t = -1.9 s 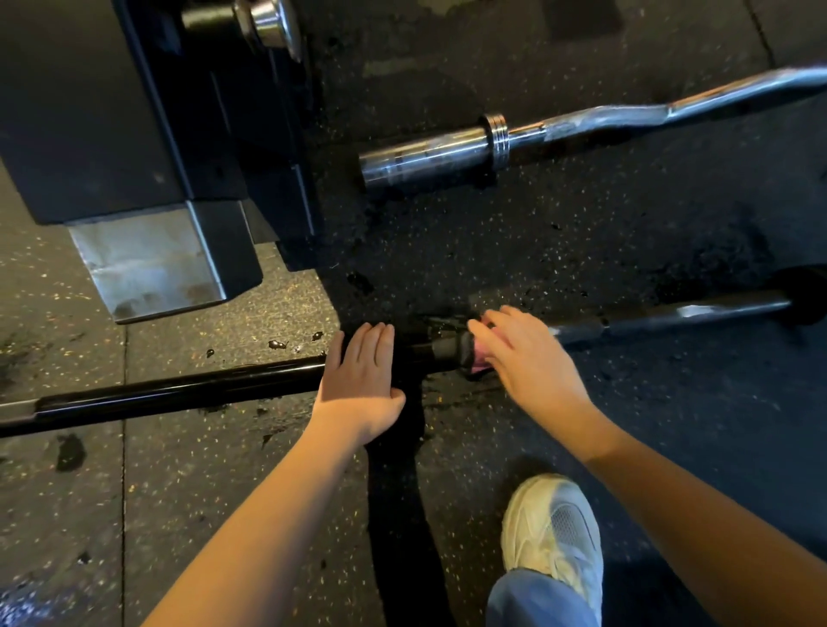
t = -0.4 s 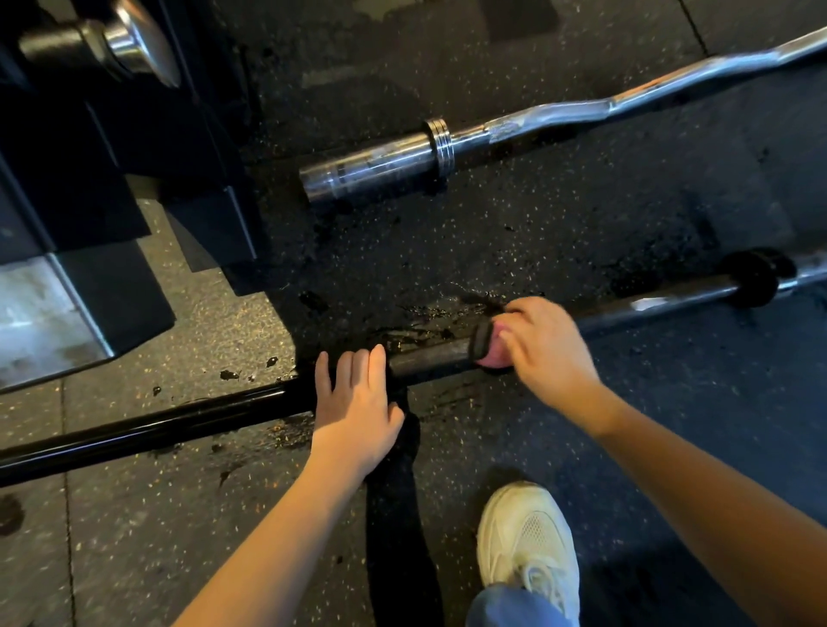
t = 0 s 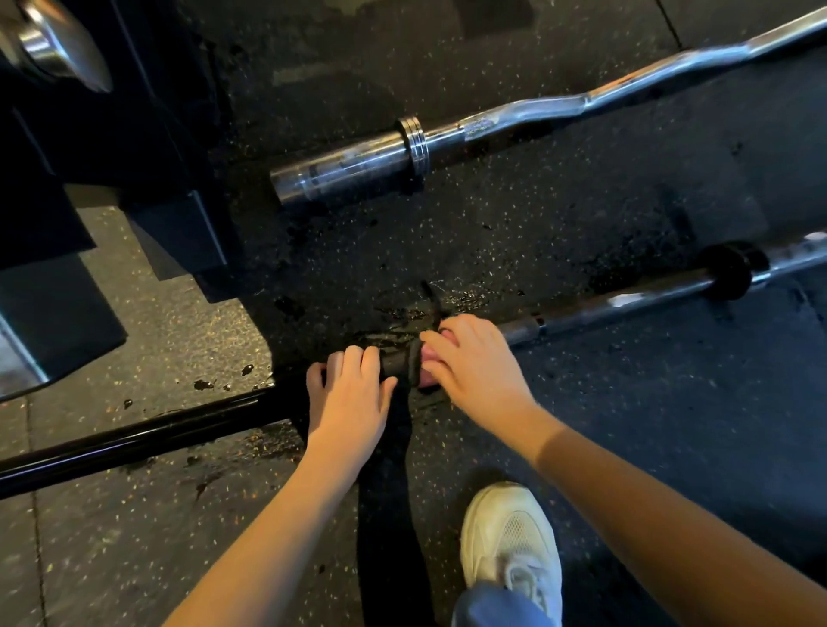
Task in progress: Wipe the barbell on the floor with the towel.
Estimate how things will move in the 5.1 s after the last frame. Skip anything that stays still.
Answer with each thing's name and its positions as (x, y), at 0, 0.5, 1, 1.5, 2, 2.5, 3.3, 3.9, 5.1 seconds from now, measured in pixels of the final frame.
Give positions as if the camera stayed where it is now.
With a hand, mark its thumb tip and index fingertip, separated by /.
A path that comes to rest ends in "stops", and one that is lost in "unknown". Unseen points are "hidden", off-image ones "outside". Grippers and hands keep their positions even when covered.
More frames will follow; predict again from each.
pink towel: (428, 362) (409, 370) (419, 384) (425, 362) (470, 356) (428, 349) (449, 355) (479, 342) (471, 329)
straight black barbell: (394, 366) (387, 369) (393, 384) (401, 383) (409, 381) (407, 379) (409, 380) (413, 371) (423, 364)
left hand: (390, 379)/(371, 354) (386, 373)/(375, 343) (382, 415)/(372, 378) (382, 412)/(370, 378) (387, 403)/(374, 371) (380, 406)/(371, 375) (389, 383)/(379, 350) (387, 380)/(379, 347) (401, 377)/(385, 361)
right hand: (430, 363)/(430, 339) (410, 365)/(412, 349) (418, 370)/(429, 356) (430, 329)/(436, 327) (488, 334)/(484, 327) (435, 349)/(446, 355) (439, 339)/(445, 344) (478, 322)/(471, 318) (482, 329)/(472, 330)

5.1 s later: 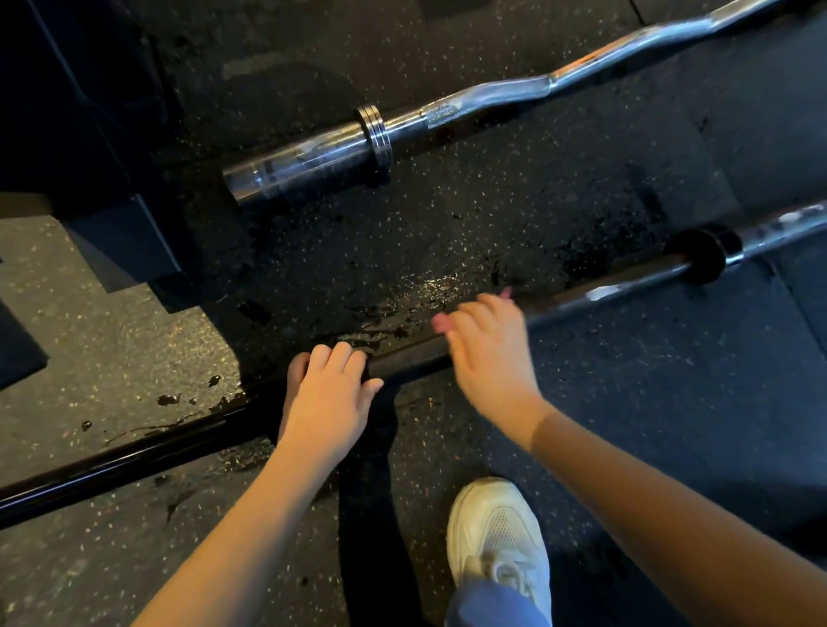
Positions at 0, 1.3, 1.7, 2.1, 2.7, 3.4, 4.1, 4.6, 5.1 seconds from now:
pink towel: (445, 323) (429, 290) (383, 280) (440, 272) (422, 328) (452, 327) (460, 336) (518, 343) (580, 257)
straight black barbell: (398, 362) (382, 310) (367, 300) (384, 314) (396, 356) (409, 352) (425, 346) (457, 335) (503, 317)
left hand: (376, 377)/(359, 362) (351, 307)/(341, 284) (343, 293)/(340, 284) (352, 315)/(345, 292) (373, 371)/(365, 338) (386, 369)/(370, 341) (411, 357)/(403, 324) (427, 363)/(411, 316) (492, 326)/(473, 288)
right hand: (456, 323)/(447, 324) (435, 280)/(419, 272) (392, 285)/(390, 276) (443, 268)/(437, 272) (435, 343)/(419, 317) (459, 336)/(446, 312) (454, 313)/(440, 321) (507, 305)/(488, 301) (598, 212)/(583, 207)

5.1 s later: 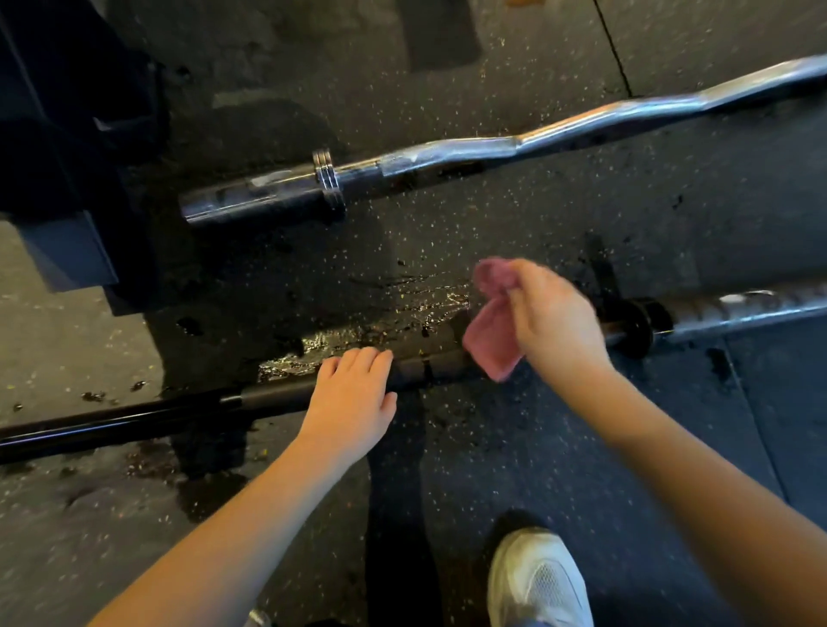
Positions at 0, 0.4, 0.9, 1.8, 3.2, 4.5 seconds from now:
pink towel: (495, 326) (452, 351) (442, 346) (439, 357) (475, 371) (515, 373)
straight black barbell: (416, 371) (414, 369) (414, 368) (413, 370) (431, 402) (445, 391)
left hand: (401, 380)/(394, 337) (408, 371)/(402, 344) (407, 369)/(401, 340) (411, 373)/(403, 346) (416, 404)/(411, 369) (420, 400)/(415, 358)
right hand: (513, 285)/(506, 276) (440, 351)/(459, 342) (440, 348)/(446, 350) (440, 356)/(439, 356) (468, 370)/(473, 378) (515, 370)/(516, 370)

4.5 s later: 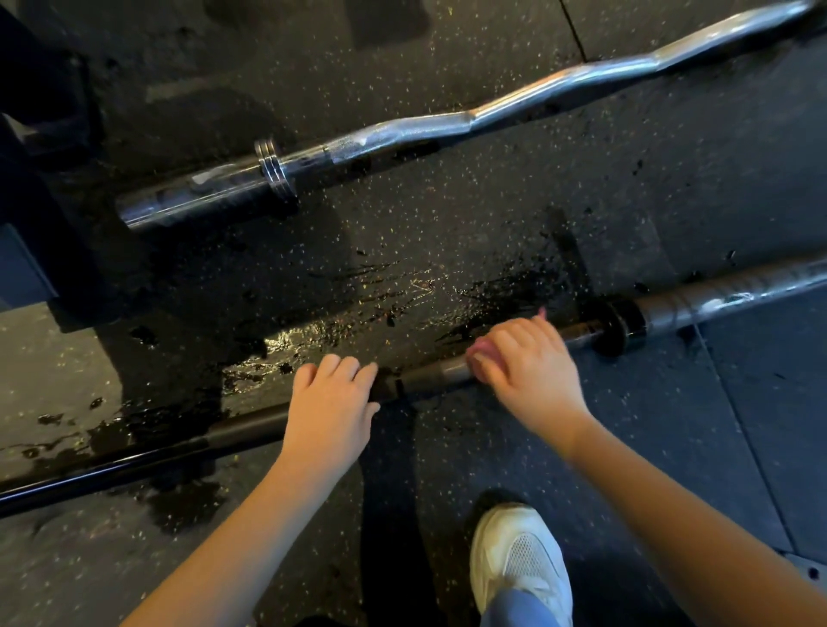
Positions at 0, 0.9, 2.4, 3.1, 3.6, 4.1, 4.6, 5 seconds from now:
pink towel: (482, 356) (537, 303) (438, 325) (435, 340) (499, 320) (526, 303) (531, 300) (590, 280)
straight black barbell: (413, 380) (432, 335) (410, 340) (399, 345) (456, 329) (475, 315) (481, 313) (511, 315)
left hand: (387, 391)/(381, 349) (399, 337)/(397, 318) (394, 345)/(374, 331) (387, 346)/(373, 320) (446, 349)/(412, 301) (460, 339)/(419, 292) (455, 320)/(434, 282) (490, 319)/(471, 288)
right hand: (481, 352)/(484, 352) (543, 300)/(545, 278) (430, 330)/(434, 284) (431, 350)/(424, 323) (500, 327)/(495, 301) (528, 305)/(524, 285) (530, 298)/(525, 287) (591, 283)/(583, 263)

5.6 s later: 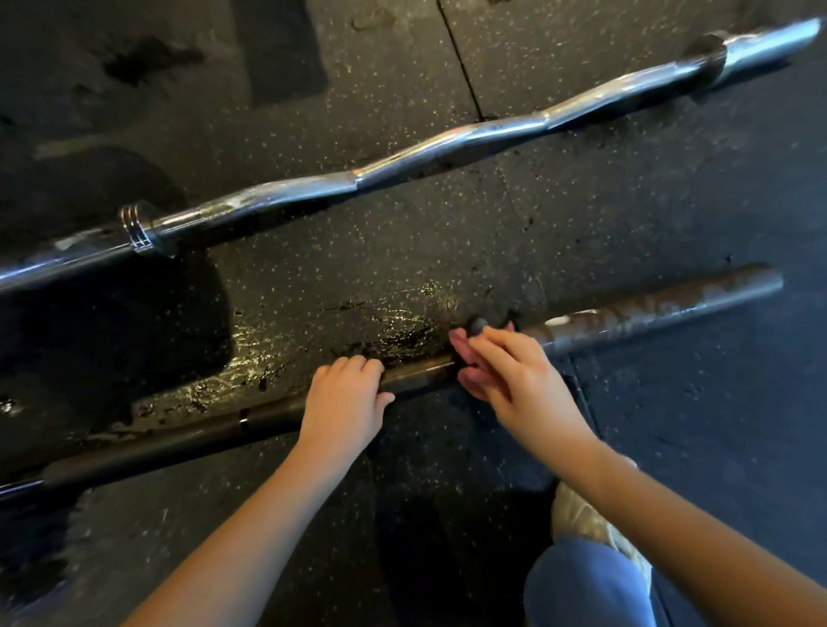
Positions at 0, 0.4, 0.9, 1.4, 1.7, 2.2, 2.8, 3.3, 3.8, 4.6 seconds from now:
pink towel: (470, 359) (479, 347) (517, 342) (530, 331) (548, 333) (555, 336) (510, 362) (506, 357) (502, 358) (571, 339)
straight black barbell: (416, 376) (431, 381) (480, 364) (484, 372) (490, 384) (496, 378) (482, 375) (479, 368) (477, 361) (498, 359)
left hand: (396, 382)/(387, 357) (429, 393)/(409, 348) (484, 374)/(470, 326) (493, 395)/(476, 351) (495, 410)/(484, 343) (498, 407)/(477, 340) (498, 393)/(474, 329) (497, 379)/(472, 324) (490, 363)/(470, 316) (506, 371)/(475, 310)
right hand: (474, 376)/(468, 350) (489, 355)/(472, 340) (535, 336)/(527, 323) (530, 330)/(521, 333) (563, 329)/(550, 333) (566, 335)/(556, 333) (513, 373)/(511, 344) (513, 370)/(503, 345) (504, 375)/(498, 340) (586, 352)/(575, 315)

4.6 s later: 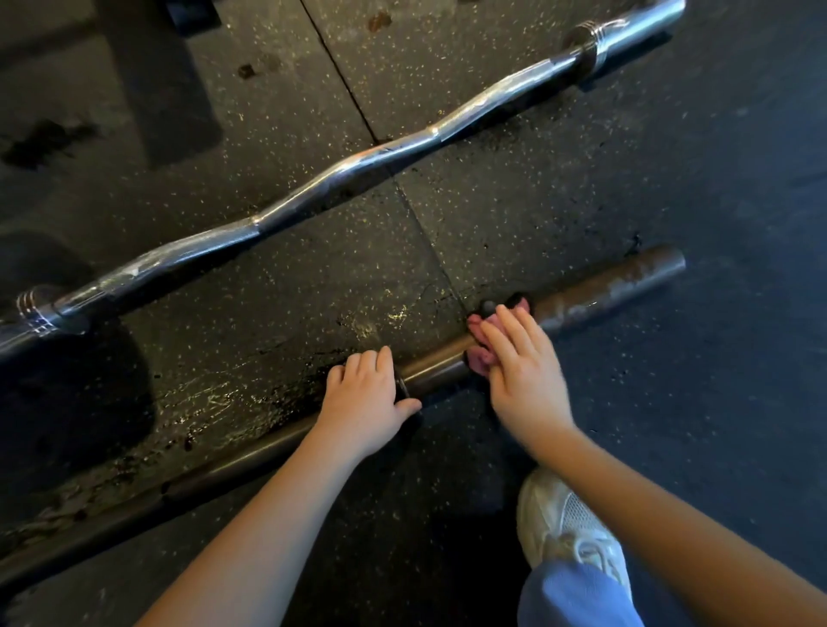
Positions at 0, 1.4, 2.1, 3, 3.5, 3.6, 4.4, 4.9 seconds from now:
pink towel: (483, 346) (528, 324) (616, 254) (616, 250) (620, 232) (595, 241) (561, 245) (461, 281)
straight black barbell: (413, 379) (484, 342) (494, 342) (451, 348) (443, 334) (440, 335) (416, 333) (390, 332)
left hand: (421, 391)/(387, 333) (492, 351)/(466, 315) (497, 350)/(472, 320) (452, 363)/(424, 335) (442, 340)/(405, 322) (431, 337)/(396, 330) (398, 324)/(372, 321) (399, 353)/(366, 296)
right hand: (497, 357)/(485, 322) (537, 331)/(529, 298) (629, 245)/(614, 250) (629, 251)/(624, 235) (636, 231)/(635, 217) (604, 243)/(599, 231) (572, 252)/(570, 235) (464, 283)/(459, 275)

